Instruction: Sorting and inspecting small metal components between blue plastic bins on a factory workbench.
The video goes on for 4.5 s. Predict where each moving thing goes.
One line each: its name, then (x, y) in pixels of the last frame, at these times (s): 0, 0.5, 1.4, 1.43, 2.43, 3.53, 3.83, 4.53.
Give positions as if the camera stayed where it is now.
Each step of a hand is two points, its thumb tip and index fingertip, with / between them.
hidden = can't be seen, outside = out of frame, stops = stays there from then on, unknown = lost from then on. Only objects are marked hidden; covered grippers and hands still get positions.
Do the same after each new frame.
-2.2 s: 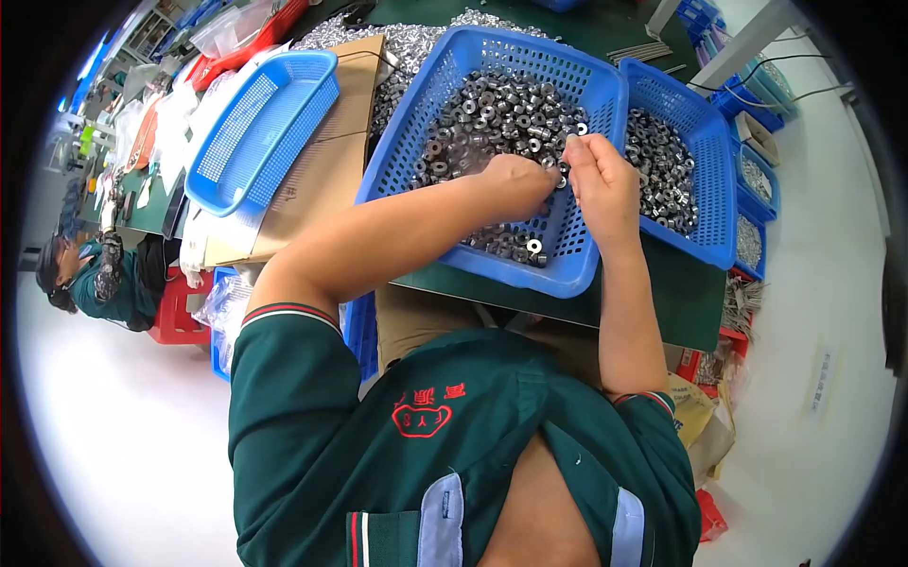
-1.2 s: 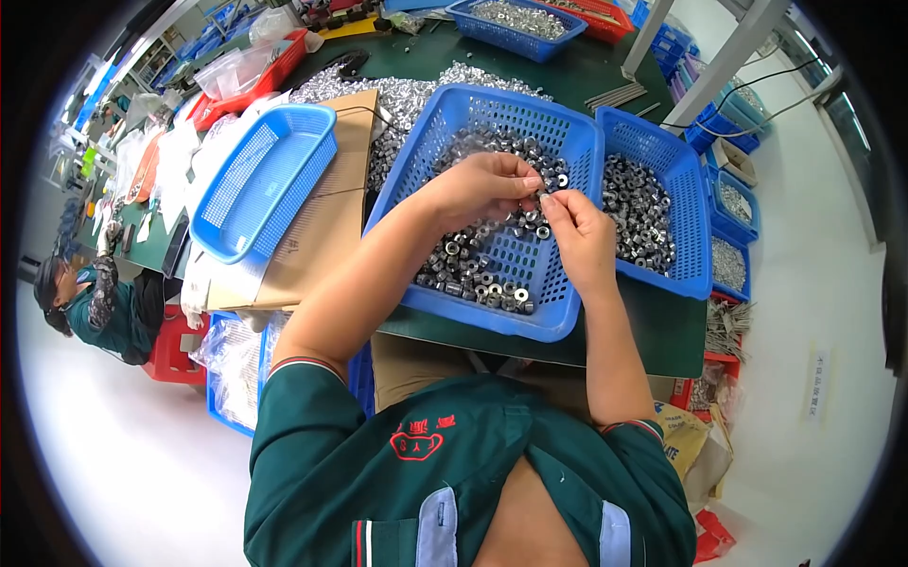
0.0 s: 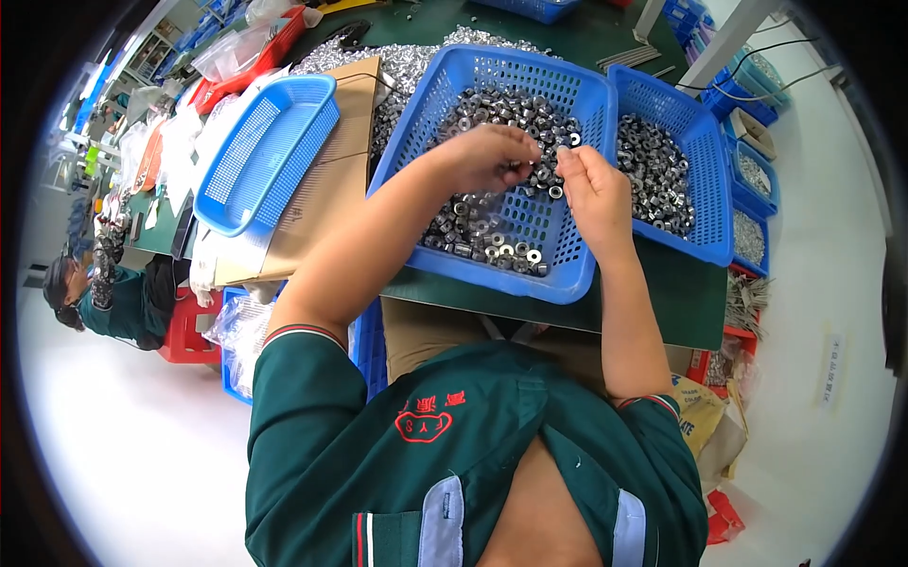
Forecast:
thin metal rod tool: (559, 152) (555, 150) (550, 163) (550, 164) (553, 154) (542, 163) (548, 160) (551, 161)
left hand: (538, 153)/(536, 155) (526, 196)/(526, 192) (550, 146)/(543, 158) (549, 146)/(542, 158) (489, 217)/(497, 208) (539, 145)/(538, 159) (547, 143)/(537, 167) (544, 144)/(546, 161)
right hand: (561, 153)/(562, 173) (555, 153)/(560, 172) (549, 165)/(559, 173) (548, 166)/(560, 174) (554, 157)/(558, 172) (544, 167)/(551, 176) stops

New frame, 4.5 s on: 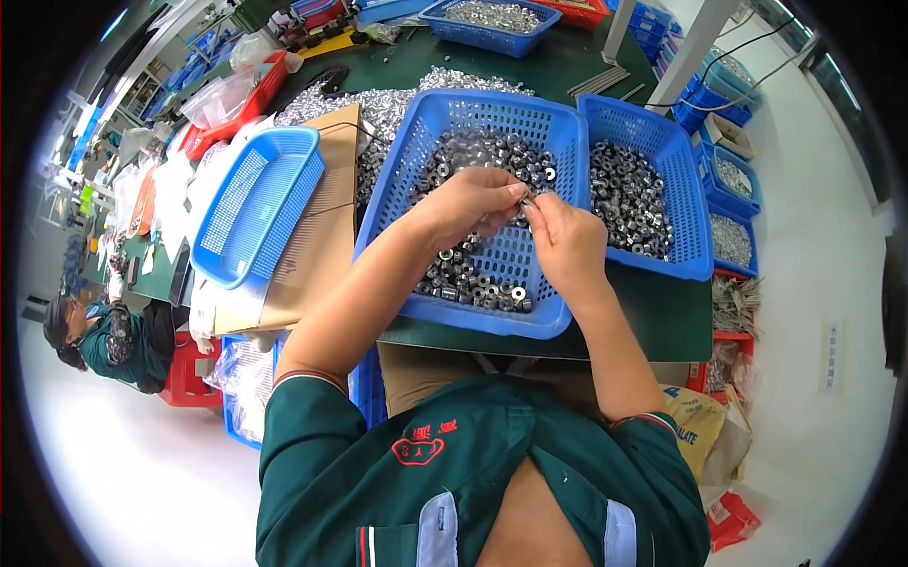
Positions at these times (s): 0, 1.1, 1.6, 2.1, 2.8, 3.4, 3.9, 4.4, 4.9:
left hand: (522, 186)/(525, 202) (614, 160)/(601, 159) (616, 152)/(624, 145) (497, 230)/(511, 208) (489, 295)/(505, 300) (456, 291)/(483, 297) (474, 254)/(487, 247) (505, 186)/(520, 184) (512, 190)/(526, 191)
right hand: (526, 208)/(542, 216) (505, 232)/(505, 231) (504, 231)/(506, 231) (528, 204)/(540, 204) (535, 203)/(545, 209) (533, 202)/(543, 208) (531, 202)/(540, 207) stops

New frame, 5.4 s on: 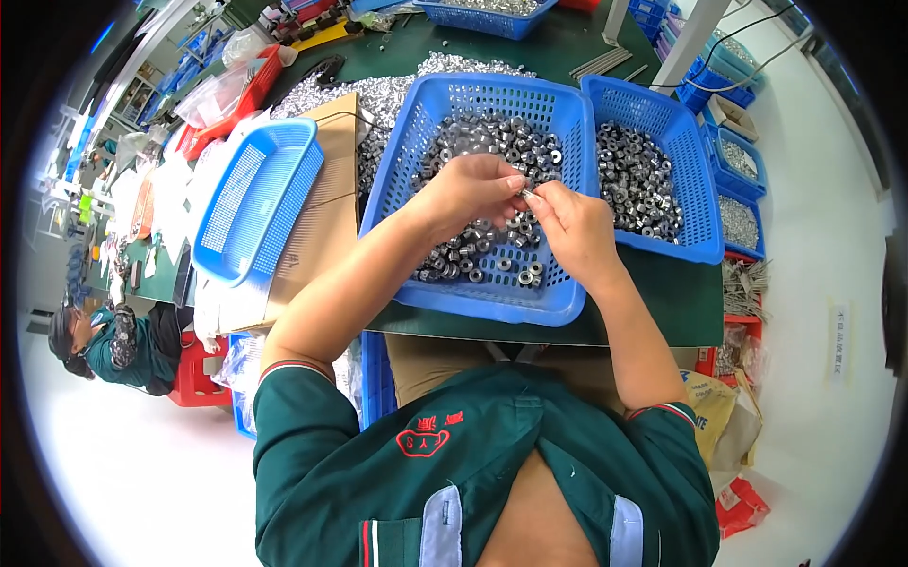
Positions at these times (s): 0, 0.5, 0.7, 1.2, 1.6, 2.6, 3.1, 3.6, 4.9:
left hand: (519, 178)/(523, 185) (502, 169)/(506, 170) (514, 215)/(511, 205) (523, 181)/(522, 176) (515, 166)/(524, 167) (509, 173)/(513, 188) (505, 271)/(508, 255) (509, 169)/(512, 169) (500, 158)/(509, 164)

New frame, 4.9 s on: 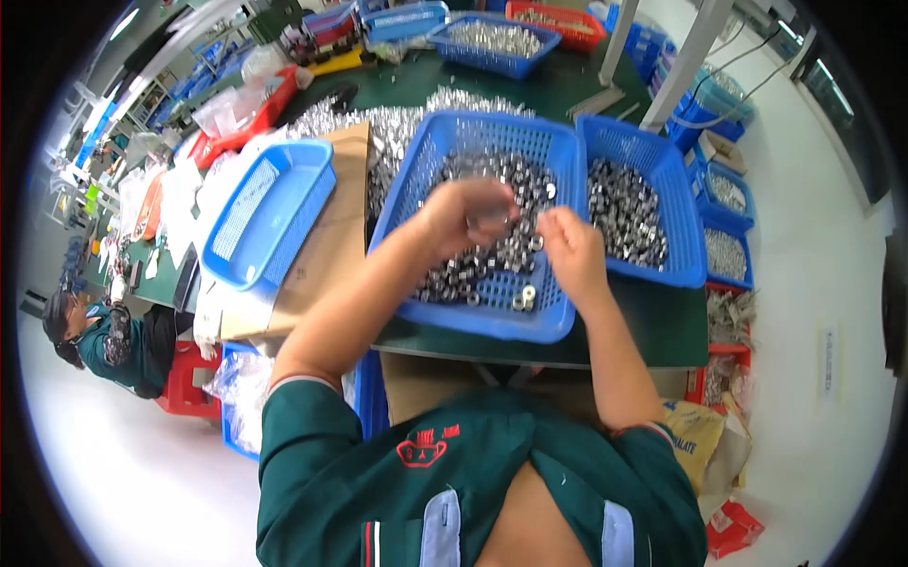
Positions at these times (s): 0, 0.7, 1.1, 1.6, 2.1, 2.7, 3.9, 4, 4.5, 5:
thin metal rod tool: (542, 217) (543, 212) (538, 216) (531, 223) (525, 231) hidden hidden hidden (546, 223) (554, 211)
left hand: (503, 190)/(511, 196) (514, 277)/(516, 266) (525, 216)/(528, 227) (521, 214)/(533, 217) (518, 215)/(515, 222) (563, 172)/(562, 170) (531, 294)/(531, 285) (530, 294)/(528, 289) (526, 196)/(528, 202) (535, 197)/(538, 199)
right hand: (541, 219)/(545, 231) (541, 218)/(546, 229) (540, 221)/(541, 228) (532, 229)/(536, 235) (528, 236)/(541, 241) (506, 245)/(525, 253) (546, 215)/(553, 229) (545, 214)/(552, 228) (552, 219)/(552, 224) (552, 217)/(557, 221)

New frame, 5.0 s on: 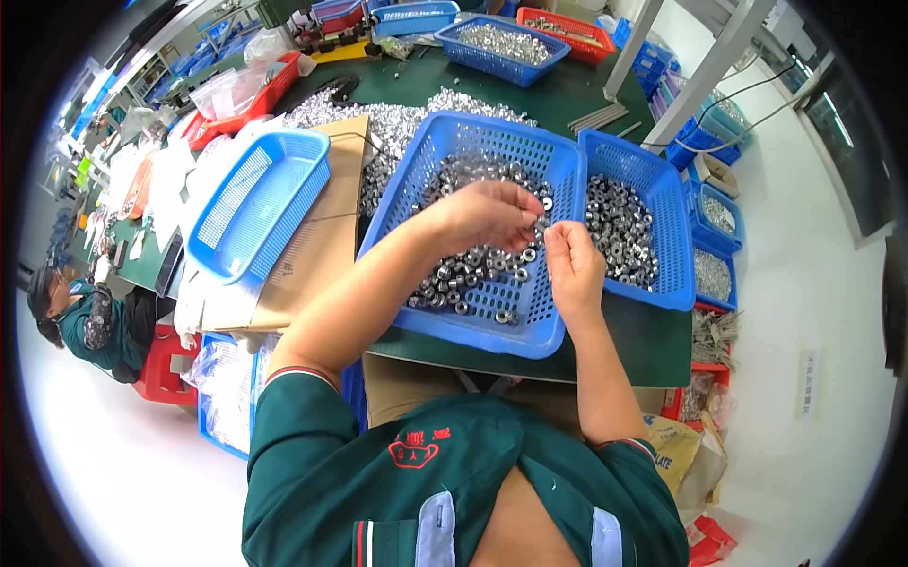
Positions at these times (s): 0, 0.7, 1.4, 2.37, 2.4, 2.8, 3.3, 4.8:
thin metal rod tool: (548, 228) (530, 238) (546, 226) hidden hidden hidden hidden (566, 215)
left hand: (531, 213)/(533, 215) (531, 226)/(526, 238) (510, 260)/(516, 260) (521, 227)/(521, 219) (522, 228)/(522, 218) (531, 243)/(537, 228) (542, 222)/(539, 213) (510, 204)/(519, 217)
right hand: (546, 234)/(549, 238) (531, 244)/(540, 252) (548, 227)/(546, 240) (539, 239)/(543, 240) (541, 239)/(543, 240) (546, 242)/(544, 244) (550, 228)/(553, 231) (566, 214)/(583, 226)

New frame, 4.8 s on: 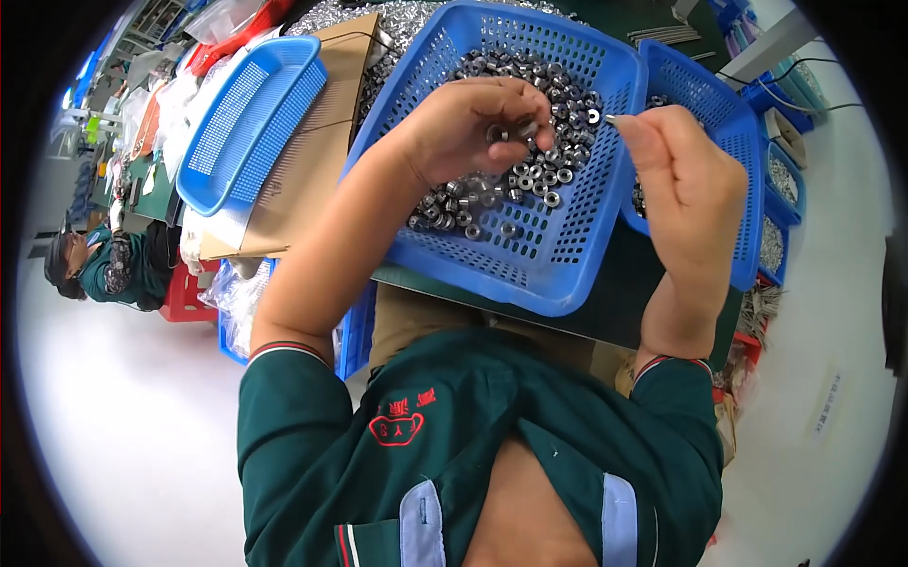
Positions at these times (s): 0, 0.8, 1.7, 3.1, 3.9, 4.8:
thin metal rod tool: (614, 120) (598, 129) (562, 112) (856, 432) (788, 149) (602, 125)
left hand: (536, 98)/(550, 116) (553, 175)/(544, 172) (536, 92)/(542, 105) (678, 191)/(681, 188) (513, 178)/(524, 163) (552, 99)/(564, 96)
right hand: (614, 119)/(638, 141) (611, 134)/(626, 138) (561, 122)/(585, 125) (853, 455)/(846, 416) (792, 185)/(783, 165) (602, 135)/(612, 130)

